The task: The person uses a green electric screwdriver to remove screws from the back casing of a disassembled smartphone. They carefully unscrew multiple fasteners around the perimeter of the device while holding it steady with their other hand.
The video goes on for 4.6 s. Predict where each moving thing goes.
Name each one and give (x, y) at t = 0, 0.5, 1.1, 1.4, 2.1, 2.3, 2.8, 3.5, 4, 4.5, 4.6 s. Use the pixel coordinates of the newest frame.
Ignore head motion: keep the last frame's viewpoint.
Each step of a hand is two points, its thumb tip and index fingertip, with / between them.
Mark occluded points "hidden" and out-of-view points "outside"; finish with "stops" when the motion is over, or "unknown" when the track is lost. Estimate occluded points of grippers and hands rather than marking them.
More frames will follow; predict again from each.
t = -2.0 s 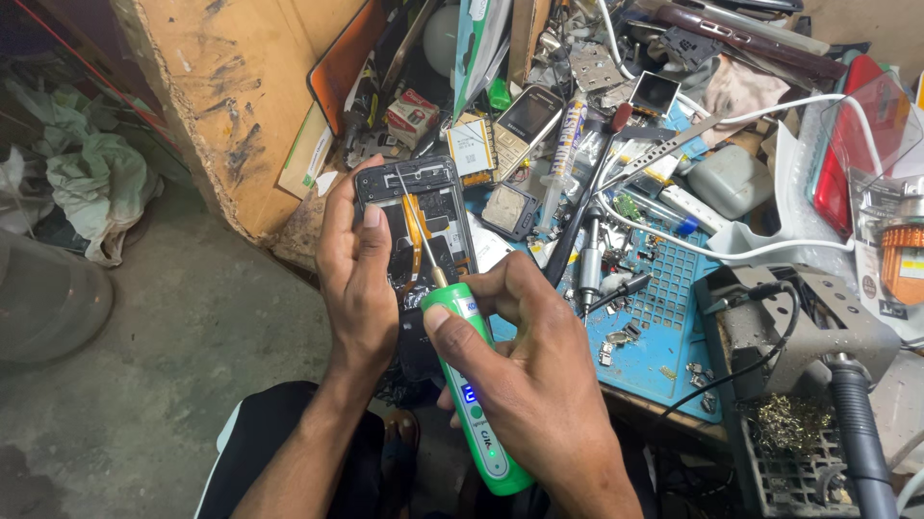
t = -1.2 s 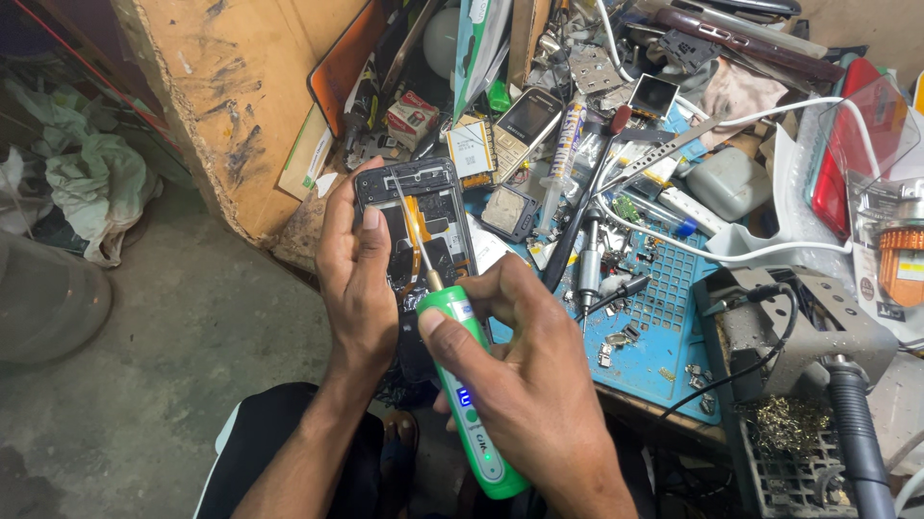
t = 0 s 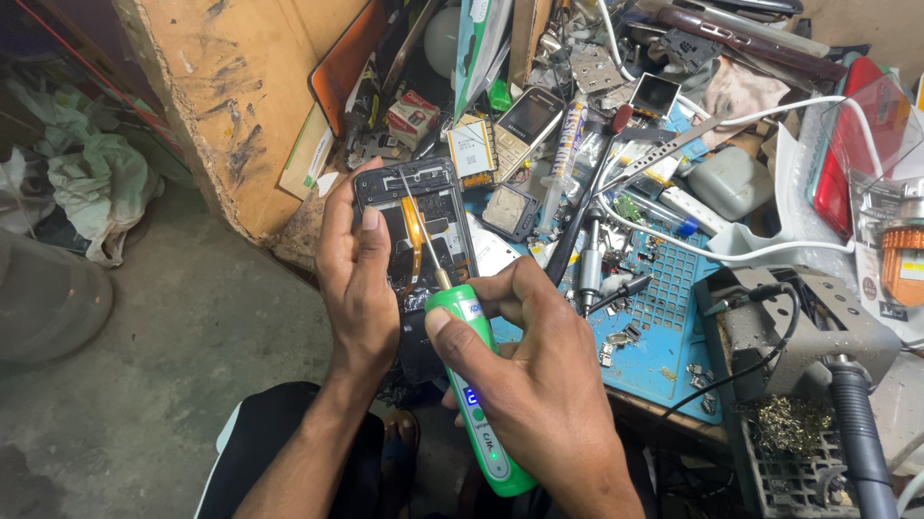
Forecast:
green electric screwdriver: (472, 379) (469, 378) (460, 378) (478, 369) (494, 363) (482, 367) (497, 362) (520, 355) (524, 370) (538, 385) (540, 384)
left hand: (368, 209)/(385, 167) (370, 207)/(383, 167) (368, 206)/(383, 163) (369, 206)/(383, 162) (369, 205)/(384, 163) (369, 206)/(384, 164) (363, 204)/(381, 163) (369, 211)/(344, 155) (373, 189)/(409, 203) (400, 197)/(404, 216) (397, 195)/(403, 218)
right hand: (435, 318)/(466, 311) (430, 319)/(464, 312) (428, 317)/(460, 309) (443, 304)/(473, 306) (468, 302)/(499, 299) (455, 308)/(480, 297) (475, 300)/(499, 296) (496, 302)/(512, 292) (483, 341)/(505, 316) (490, 350)/(507, 326) (495, 347)/(509, 322)

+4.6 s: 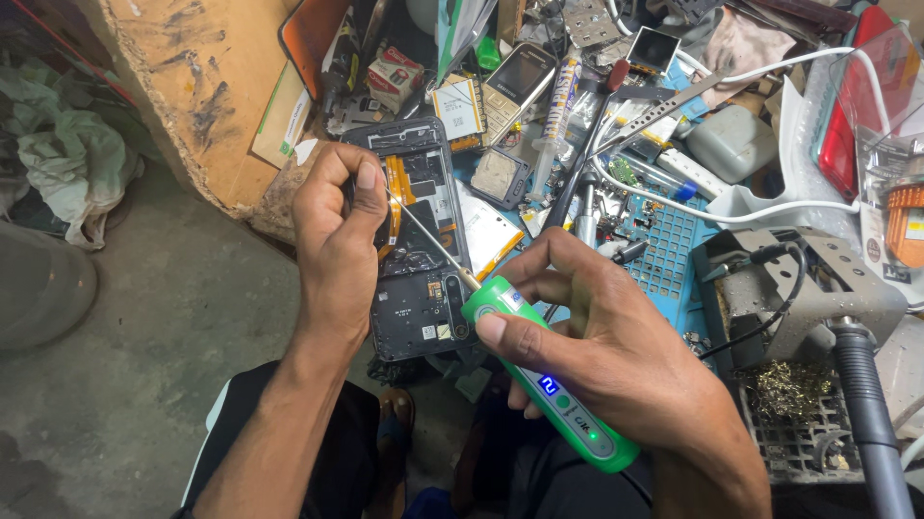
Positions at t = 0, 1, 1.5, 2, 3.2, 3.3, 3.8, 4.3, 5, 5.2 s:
green electric screwdriver: (533, 360) (550, 310) (585, 299) (559, 312) (582, 303) (576, 304) (565, 304) (517, 331) (493, 345) (492, 343)
opened black smartphone with orange flex cable: (406, 238) (458, 233) (509, 204) (468, 237) (394, 184) (393, 187) (393, 175) (378, 170) (363, 174) (364, 173)
left hand: (375, 162)/(385, 189) (380, 164)/(400, 176) (349, 163)/(295, 131) (459, 213)/(456, 152) (411, 186)/(385, 137) (409, 193)/(384, 146) (389, 180)/(391, 135) (398, 199)/(369, 135) (389, 192)/(349, 132) (389, 189)/(351, 129)
right hand: (484, 323)/(500, 296) (482, 297)/(525, 241) (519, 272)/(568, 220) (486, 295)/(526, 239) (539, 246)/(563, 218) (549, 245)/(557, 214) (557, 233)/(548, 223) (499, 261)/(518, 219) (468, 279)/(487, 269) (468, 279)/(490, 268)

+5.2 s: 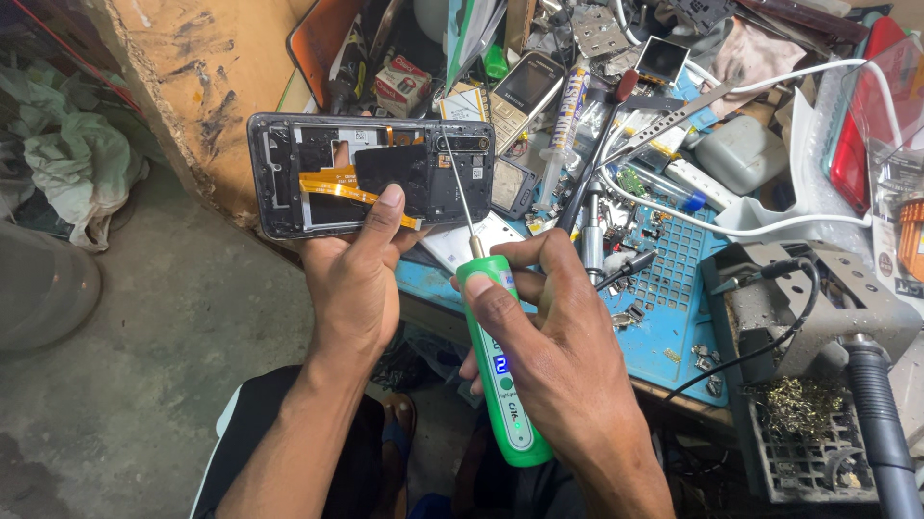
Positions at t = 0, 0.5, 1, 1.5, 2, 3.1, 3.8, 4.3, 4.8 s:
green electric screwdriver: (498, 347) (498, 351) (505, 351) (526, 345) (535, 344) (569, 318) (548, 311) (520, 347) (500, 355)
opened black smartphone with orange flex cable: (371, 176) (379, 176) (376, 176) (376, 176) (375, 177) (443, 247) (433, 268) (419, 259) (416, 259)
left hand: (396, 192)/(359, 132) (403, 199)/(368, 141) (400, 197)/(366, 142) (401, 197)/(364, 141) (400, 196)/(364, 141) (433, 268)/(455, 207) (430, 196)/(434, 163) (408, 186)/(410, 170) (368, 170)/(403, 181)
right hand: (474, 283)/(496, 272) (483, 284)/(499, 277) (490, 271)/(504, 265) (515, 263)/(526, 259) (525, 263)/(533, 267) (514, 277)/(562, 224) (536, 244)/(535, 219) (500, 268)/(492, 260) (482, 298)/(484, 278)

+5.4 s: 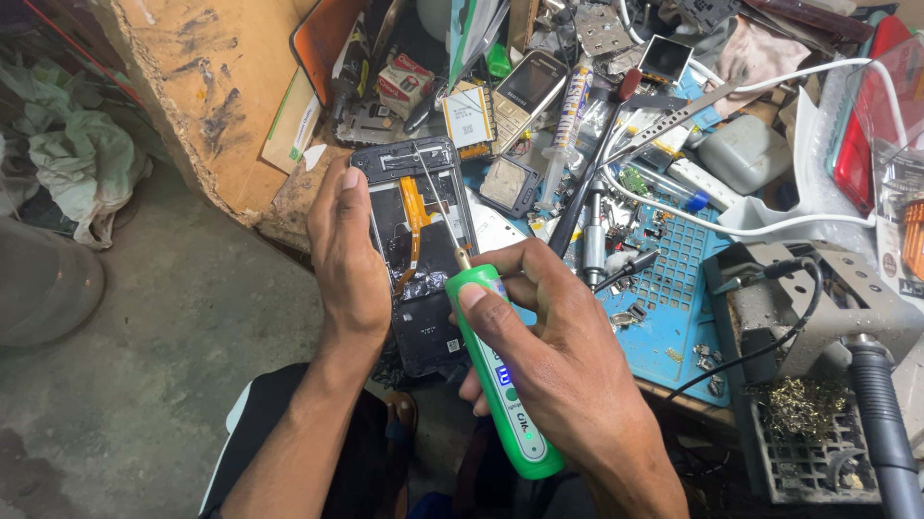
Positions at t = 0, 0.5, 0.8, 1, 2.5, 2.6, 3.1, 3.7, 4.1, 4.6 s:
green electric screwdriver: (497, 359) (497, 357) (496, 361) (495, 363) (496, 363) (502, 360) (488, 366) (474, 373) (473, 380) (475, 380)
left hand: (343, 174)/(393, 180) (343, 169)/(389, 191) (339, 171)/(389, 198) (340, 172)/(391, 194) (343, 175)/(395, 193) (341, 174)/(394, 191) (347, 175)/(394, 198) (347, 175)/(398, 205) (346, 175)/(396, 194) (340, 173)/(395, 191)
right hand: (466, 288)/(472, 280) (467, 291)/(480, 276) (466, 296)/(476, 280) (462, 295)/(474, 277) (461, 295)/(476, 287) (467, 289)/(481, 285) (452, 301)/(473, 296) (432, 309)/(454, 304) (429, 316)/(449, 307) (435, 316)/(453, 309)

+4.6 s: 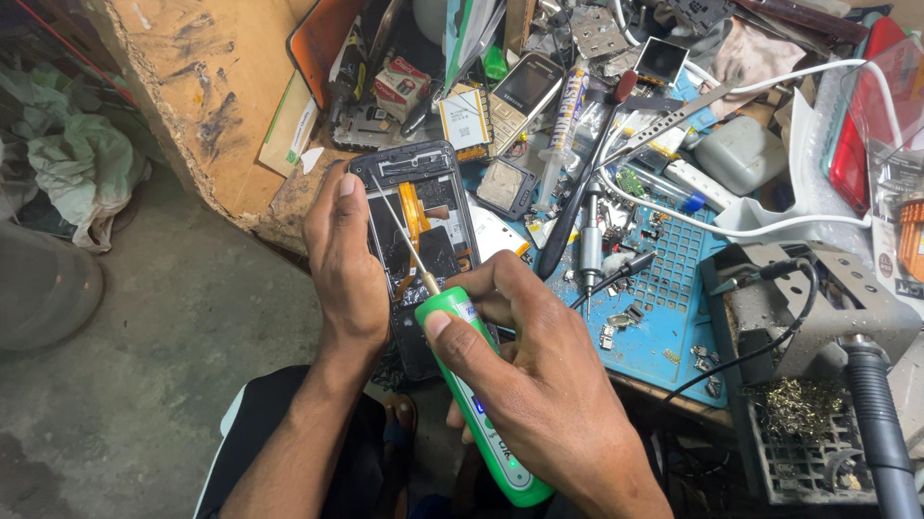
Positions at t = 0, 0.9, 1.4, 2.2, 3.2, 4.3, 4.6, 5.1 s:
green electric screwdriver: (472, 383) (469, 379) (475, 377) (489, 368) (511, 339) (521, 308) (521, 326) (521, 351)
left hand: (336, 175)/(392, 194) (345, 178)/(399, 193) (346, 176)/(406, 186) (338, 178)/(396, 189) (340, 177)/(395, 187) (326, 182)/(371, 178) (332, 173)/(379, 176) (342, 179)/(396, 174)
right hand: (431, 319)/(450, 312) (427, 316)/(445, 305) (434, 314)/(451, 301) (455, 302)/(477, 296) (480, 275)/(497, 257) (454, 288)/(492, 232) (466, 297)/(490, 248) (472, 314)/(488, 266)

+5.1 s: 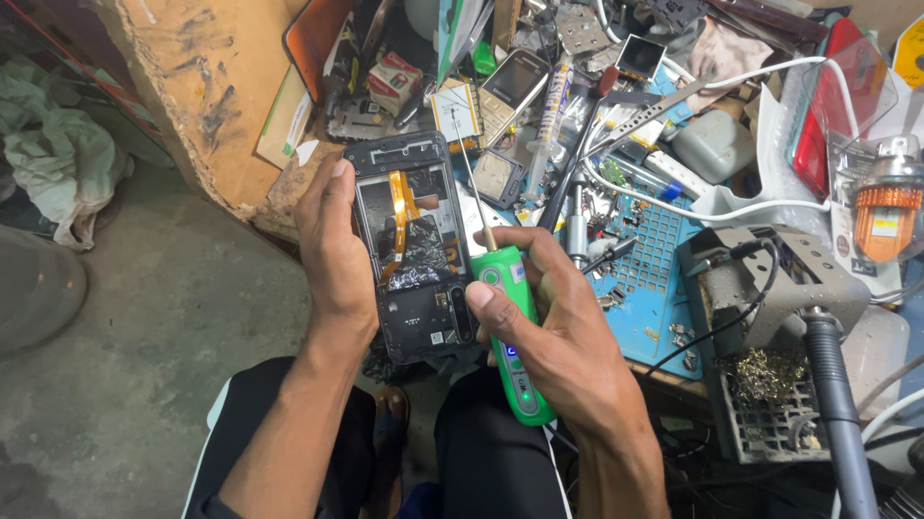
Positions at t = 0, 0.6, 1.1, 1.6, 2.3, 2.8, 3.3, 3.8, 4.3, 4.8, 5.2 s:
green electric screwdriver: (513, 324) (525, 281) (527, 275) (539, 260) (535, 251) (505, 280) (478, 293) (490, 304) (493, 312) stops
opened black smartphone with orange flex cable: (411, 245) (413, 239) (400, 192) (409, 185) (403, 170) (393, 160) (400, 161) (395, 160) stops
left hand: (339, 164)/(390, 160) (333, 159)/(386, 158) (303, 144)/(340, 129) (382, 186)/(397, 171) (375, 188)/(394, 159) (382, 179)/(380, 137) (381, 180)/(387, 141) (378, 176)/(380, 137) stops
right hand: (467, 290)/(480, 247) (478, 242)/(493, 207) (493, 218)/(494, 201) (518, 201)/(517, 181) (531, 184)/(532, 165) (486, 224)/(490, 185) (456, 225)/(457, 216) (468, 236)/(461, 225) (467, 241)/(464, 241) (451, 238)/(451, 236) (465, 244)/(463, 243)

